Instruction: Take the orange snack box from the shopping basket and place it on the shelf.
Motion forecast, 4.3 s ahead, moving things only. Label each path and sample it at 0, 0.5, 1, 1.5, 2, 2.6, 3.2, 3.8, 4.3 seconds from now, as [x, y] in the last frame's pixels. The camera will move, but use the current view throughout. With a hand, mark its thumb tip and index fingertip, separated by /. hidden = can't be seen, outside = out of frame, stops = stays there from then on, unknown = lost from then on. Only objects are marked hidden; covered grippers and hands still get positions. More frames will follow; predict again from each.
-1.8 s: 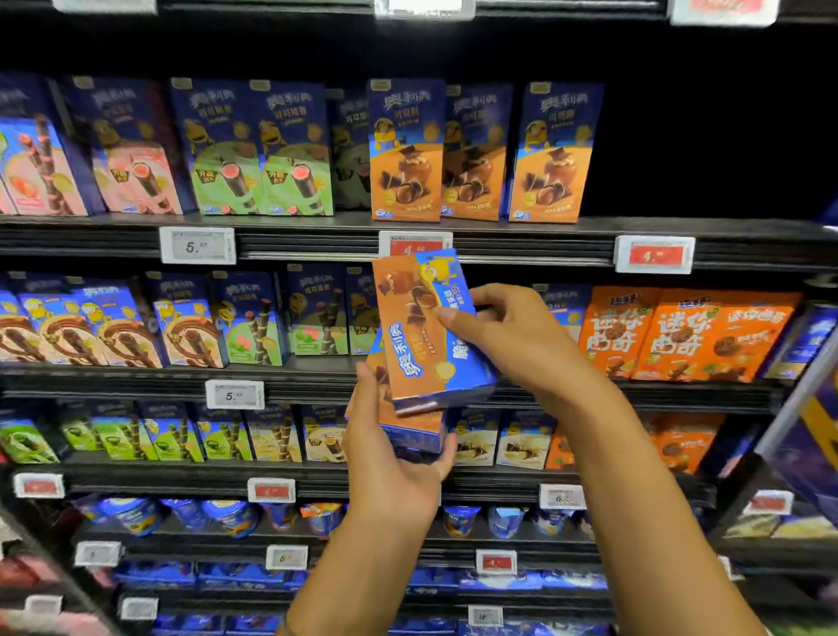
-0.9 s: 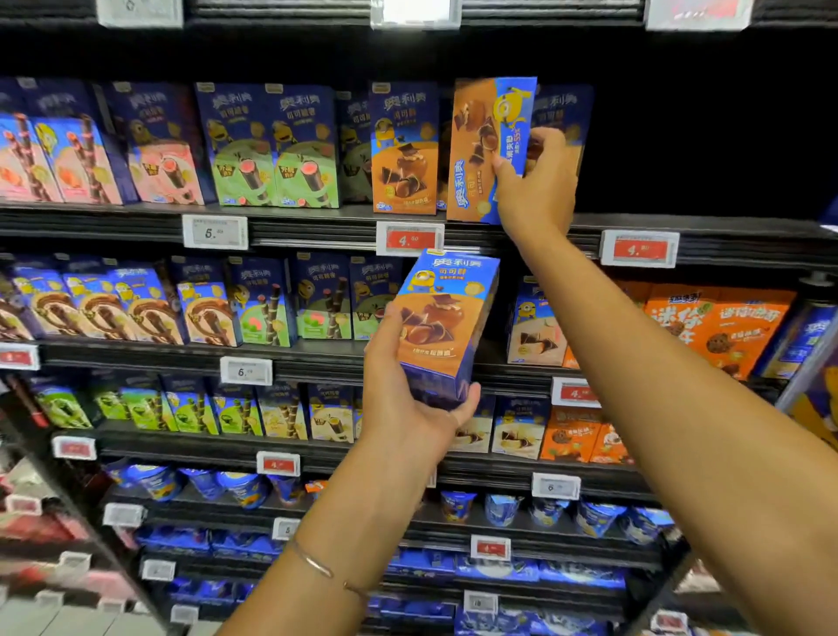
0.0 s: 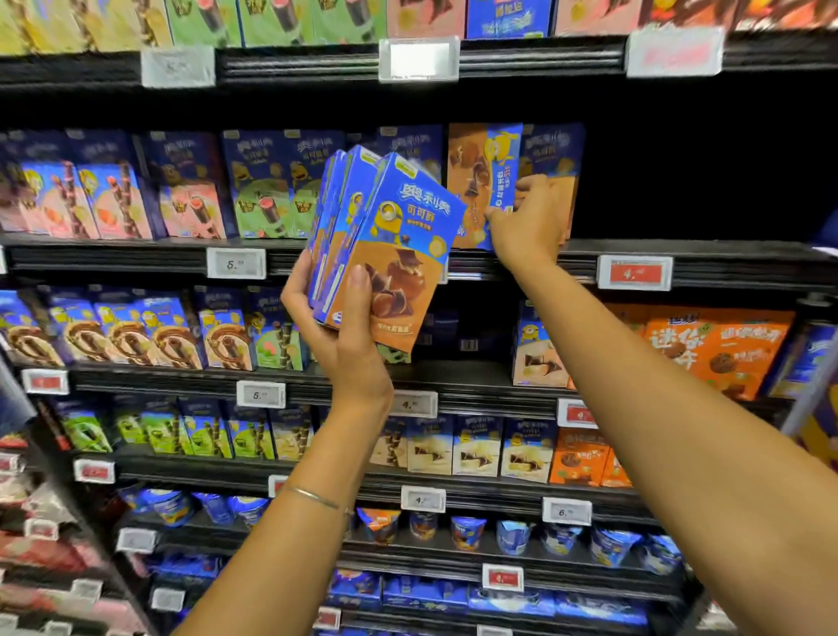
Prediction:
orange and blue snack box: [397, 256] [402, 238] [414, 238] [439, 233] [464, 225] [546, 220] [544, 184] stops
orange and blue snack box: [346, 229] [350, 215] [365, 217] [391, 212] [419, 204] [416, 223] [419, 210] [431, 206] [440, 201]
orange and blue snack box: [326, 226] [331, 212] [347, 216] [374, 211] [401, 206] hidden hidden hidden hidden
orange and blue snack box: [553, 177] [553, 177] [553, 177] [542, 182] [540, 156] [540, 156] hidden hidden hidden
left hand: [354, 270]/[318, 261] [355, 255]/[322, 246] [366, 248]/[337, 245] [396, 241]/[363, 240] [430, 230]/[392, 232] [410, 252]/[376, 247] [421, 243]/[387, 240] [428, 232]/[396, 228] [435, 229]/[400, 223]
right hand: [489, 205]/[516, 186] [484, 202]/[508, 198] [547, 199]/[592, 164] [541, 222]/[571, 202] [517, 181]/[511, 208] [540, 203]/[544, 210] [537, 178]/[576, 170] [526, 207]/[567, 184] [542, 191]/[554, 182]

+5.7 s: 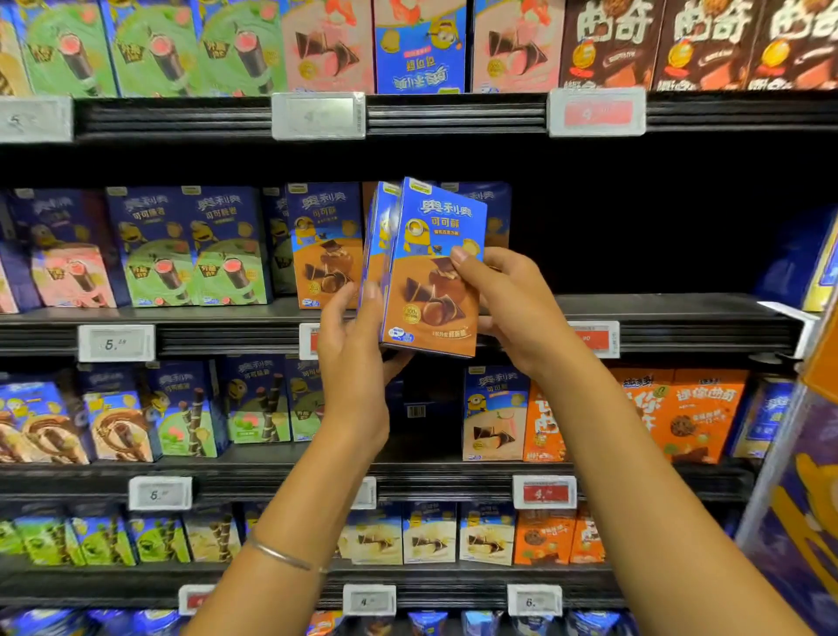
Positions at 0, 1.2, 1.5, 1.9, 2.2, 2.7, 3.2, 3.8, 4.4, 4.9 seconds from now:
orange and blue snack box: [436, 268] [470, 243] [458, 240] [451, 232] [451, 232] [451, 232] [451, 232] [451, 232] [449, 242] [458, 245]
orange and blue snack box: [381, 260] [326, 238] [391, 244] [447, 231] [462, 249] [420, 248] [401, 248] stops
left hand: [368, 286]/[368, 283] [294, 266]/[304, 270] [347, 277]/[353, 275] [375, 261]/[355, 234] [353, 272]/[276, 240] [345, 279]/[301, 257] [332, 279]/[301, 254] [344, 281]/[293, 254] [384, 277]/[278, 225] [391, 276]/[276, 225]
right hand: [452, 250]/[448, 262] [486, 234]/[521, 222] [465, 233]/[491, 219] [456, 250]/[483, 224] [471, 257]/[498, 232] [430, 264]/[473, 214] [401, 285]/[417, 219] [401, 281]/[419, 221] [464, 264]/[517, 225] [425, 264]/[512, 227]

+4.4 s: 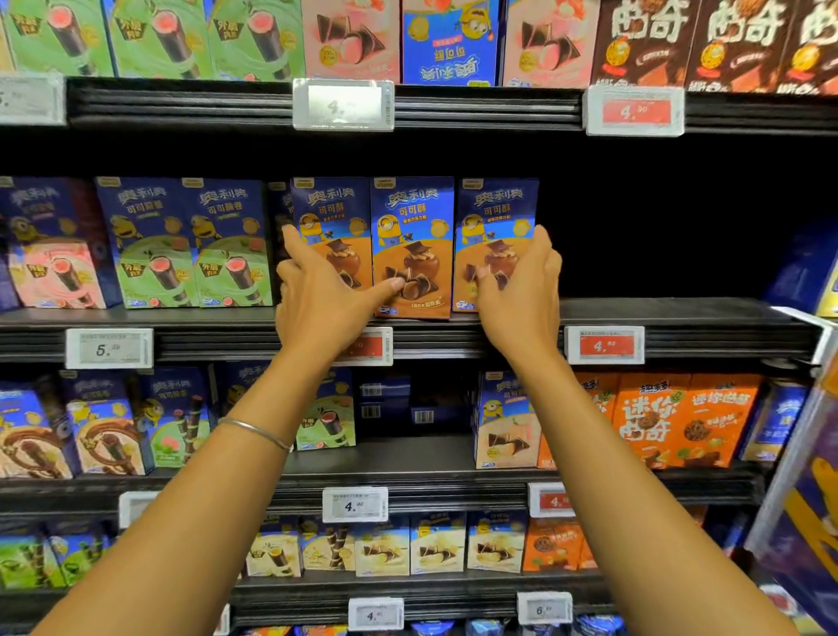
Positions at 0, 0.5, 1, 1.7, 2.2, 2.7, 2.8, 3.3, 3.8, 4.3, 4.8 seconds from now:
orange and blue snack box: [495, 244] [508, 247] [510, 248] [514, 248] [520, 248] [523, 250] stops
orange and blue snack box: [333, 244] [336, 243] [342, 242] [348, 243] [347, 243] [343, 244] [342, 244] [342, 243] [342, 244] [345, 244] [352, 243]
left hand: [402, 279]/[288, 222] [407, 278]/[285, 222] [414, 278]/[303, 235] [416, 280]/[310, 235] [392, 251]/[312, 240] [344, 266]/[301, 251] [356, 262]/[294, 229] [428, 301]/[359, 240] [433, 287]/[299, 224] [439, 285]/[316, 222] [443, 284]/[324, 220]
right hand: [484, 267]/[539, 226] [446, 266]/[533, 228] [446, 264]/[527, 228] [489, 263]/[535, 231] [496, 264]/[546, 232] [492, 265]/[553, 227] [493, 259]/[549, 227] [446, 286]/[472, 262] [465, 266]/[539, 231] [466, 270]/[542, 233] [470, 270]/[541, 232]

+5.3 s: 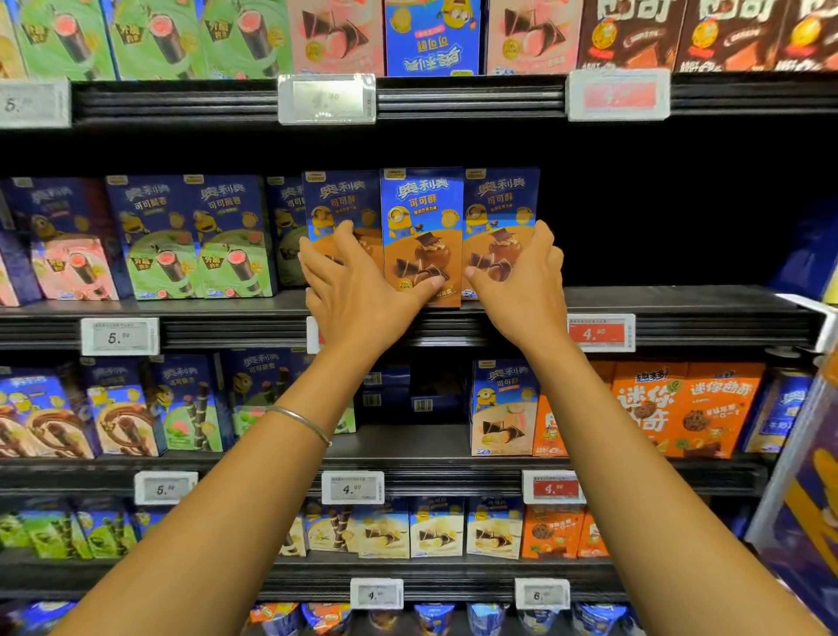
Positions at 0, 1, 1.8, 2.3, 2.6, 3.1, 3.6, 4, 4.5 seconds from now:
orange and blue snack box: [422, 237] [408, 237] [336, 237] [340, 236] [338, 236] [331, 234] [336, 236] [346, 236] [347, 236]
left hand: [442, 274]/[345, 225] [405, 264]/[365, 245] [335, 260]/[299, 246] [339, 256]/[304, 244] [357, 263]/[289, 203] [417, 247]/[396, 198] [354, 222]/[270, 178] [357, 242]/[321, 235] [339, 249]/[324, 242]
right hand: [467, 266]/[533, 222] [472, 267]/[536, 223] [470, 264]/[535, 221] [483, 268]/[532, 227] [475, 264]/[541, 219] [474, 273]/[537, 220] [478, 272]/[537, 220] [487, 265]/[530, 230] [490, 259]/[522, 238]

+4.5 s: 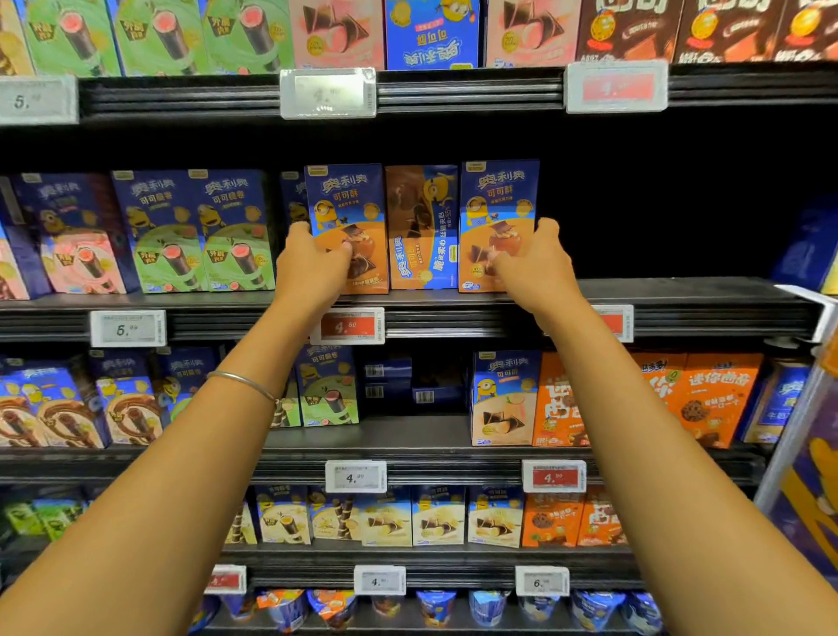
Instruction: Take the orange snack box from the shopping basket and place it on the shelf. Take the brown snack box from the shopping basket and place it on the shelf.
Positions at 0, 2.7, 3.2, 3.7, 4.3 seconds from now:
left hand: [341, 243]/[326, 236] outside outside outside outside

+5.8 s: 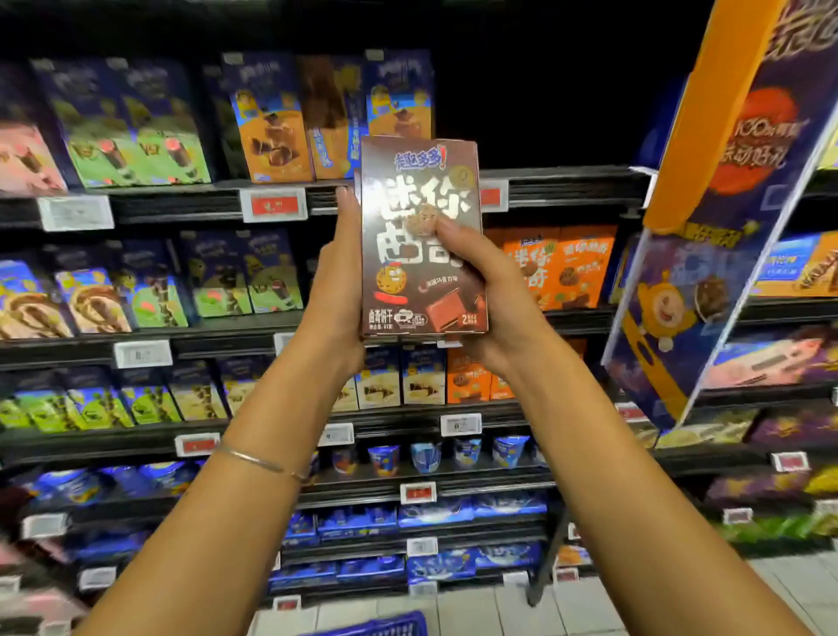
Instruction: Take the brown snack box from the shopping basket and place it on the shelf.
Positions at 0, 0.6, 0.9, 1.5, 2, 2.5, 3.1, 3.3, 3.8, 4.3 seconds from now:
brown mini cookie box: [423, 236] [444, 121] [518, 116] [487, 117] [486, 114] [509, 62] [509, 62] hidden hidden hidden
brown mini cookie box: [416, 337] [376, 143] [414, 145] [434, 113] [445, 110] [463, 102] [503, 111] [483, 116] [476, 115] [493, 81]
brown mini cookie box: hidden [355, 140] [358, 108] [375, 85] [389, 66] [403, 65] [390, 127] [393, 125] [406, 126] [441, 112]
left hand: [351, 195]/[412, 218] [376, 102]/[388, 134] [379, 101]/[384, 128] [404, 66]/[390, 88] [411, 63]/[405, 87] [415, 43]/[402, 78] [362, 101]/[356, 110] [366, 97]/[358, 106] [381, 96]/[372, 108] [418, 88]/[412, 93]
right hand: [431, 232]/[414, 229] [453, 112]/[444, 116] [526, 104]/[515, 110] [490, 110]/[501, 105] [493, 132]/[500, 126] [464, 120]/[481, 95] [499, 121]/[527, 109] [487, 132]/[508, 120] [474, 137]/[510, 102] [457, 122]/[466, 110]

